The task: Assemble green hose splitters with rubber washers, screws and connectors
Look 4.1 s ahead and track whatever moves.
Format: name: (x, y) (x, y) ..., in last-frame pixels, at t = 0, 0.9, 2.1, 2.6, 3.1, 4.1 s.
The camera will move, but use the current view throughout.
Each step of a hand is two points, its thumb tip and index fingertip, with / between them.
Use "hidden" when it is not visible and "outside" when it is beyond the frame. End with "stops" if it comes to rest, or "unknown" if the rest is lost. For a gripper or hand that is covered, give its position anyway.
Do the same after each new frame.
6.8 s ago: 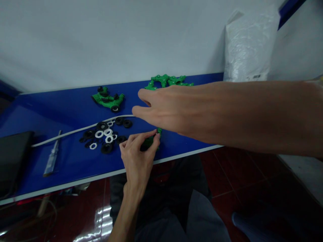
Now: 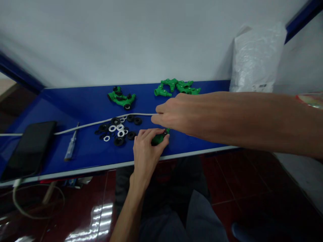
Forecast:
small thin metal screwdriver: hidden hidden hidden (234, 124) (230, 122) (204, 132)
black plastic valve knob: hidden hidden hidden hidden (193, 113) (177, 135)
left hand: (166, 137)/(165, 135) (166, 137)/(165, 135) (166, 137)/(165, 133) (179, 130)/(184, 122) (190, 112)/(192, 112) (170, 140)/(168, 131)

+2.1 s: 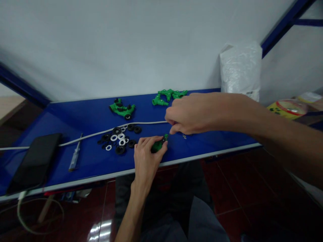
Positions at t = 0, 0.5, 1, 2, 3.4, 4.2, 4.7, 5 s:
small thin metal screwdriver: hidden (226, 128) (220, 127) (197, 138) (150, 136) (150, 145) (183, 133) (183, 130)
black plastic valve knob: hidden hidden (188, 120) (173, 141) hidden hidden (152, 143) (151, 144)
left hand: (165, 143)/(164, 140) (176, 136)/(181, 129) (185, 120)/(187, 119) (168, 146)/(165, 137) (154, 148)/(152, 137) (152, 147)/(153, 141) (155, 146)/(154, 140) (154, 146)/(154, 141)

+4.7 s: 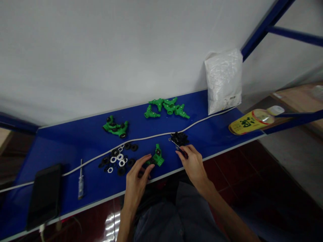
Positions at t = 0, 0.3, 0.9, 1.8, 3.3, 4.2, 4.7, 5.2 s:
green Y-shaped hose splitter: (158, 159) (157, 158) (157, 159) (153, 161) (158, 162) (158, 162) (156, 167) (159, 166)
small thin metal screwdriver: (176, 145) (176, 141) (166, 145) (144, 159) (162, 157) (160, 158) hidden hidden
tiny silver screw: hidden hidden (166, 153) hidden (153, 158) (155, 158) hidden hidden
left hand: (153, 165)/(151, 157) (152, 165)/(151, 158) (152, 165)/(153, 159) (151, 166)/(154, 161) (153, 162)/(154, 160) (154, 162)/(155, 158) (153, 162)/(155, 159) (153, 162)/(154, 164)
right hand: (179, 150)/(178, 149) (179, 148)/(177, 149) (168, 153)/(167, 156) (150, 160)/(149, 166) (172, 159)/(166, 157) (173, 162)/(162, 162) (167, 171)/(148, 174) (152, 170)/(143, 172)

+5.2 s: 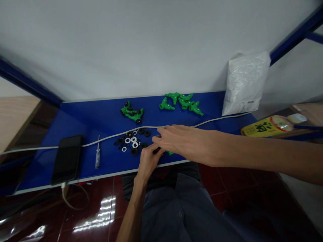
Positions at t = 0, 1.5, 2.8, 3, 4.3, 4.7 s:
right hand: (172, 149)/(162, 150) (181, 149)/(168, 146) (176, 149)/(164, 146) (175, 152)/(163, 148) (183, 150)/(167, 146) (177, 149)/(162, 146)

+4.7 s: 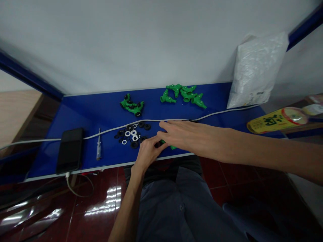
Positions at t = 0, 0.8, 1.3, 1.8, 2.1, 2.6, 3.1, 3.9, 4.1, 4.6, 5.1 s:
green Y-shaped hose splitter: (170, 145) (161, 139) (164, 142) (165, 141) (166, 143) (166, 140) (166, 139) stops
left hand: (167, 143)/(167, 141) (154, 135)/(158, 132) (157, 138)/(160, 140) (158, 138)/(161, 135) (158, 138)/(161, 138) (159, 138)/(162, 135) (159, 136)/(162, 135) (159, 136)/(160, 131) stops
right hand: (176, 142)/(160, 139) (156, 127)/(153, 129) (157, 133)/(153, 133) (160, 130)/(157, 132) (162, 133)/(153, 132) (169, 130)/(153, 131) (161, 129)/(157, 132) (163, 125)/(155, 127) (161, 125)/(158, 130) (163, 128)/(156, 128) (164, 128)/(166, 125)

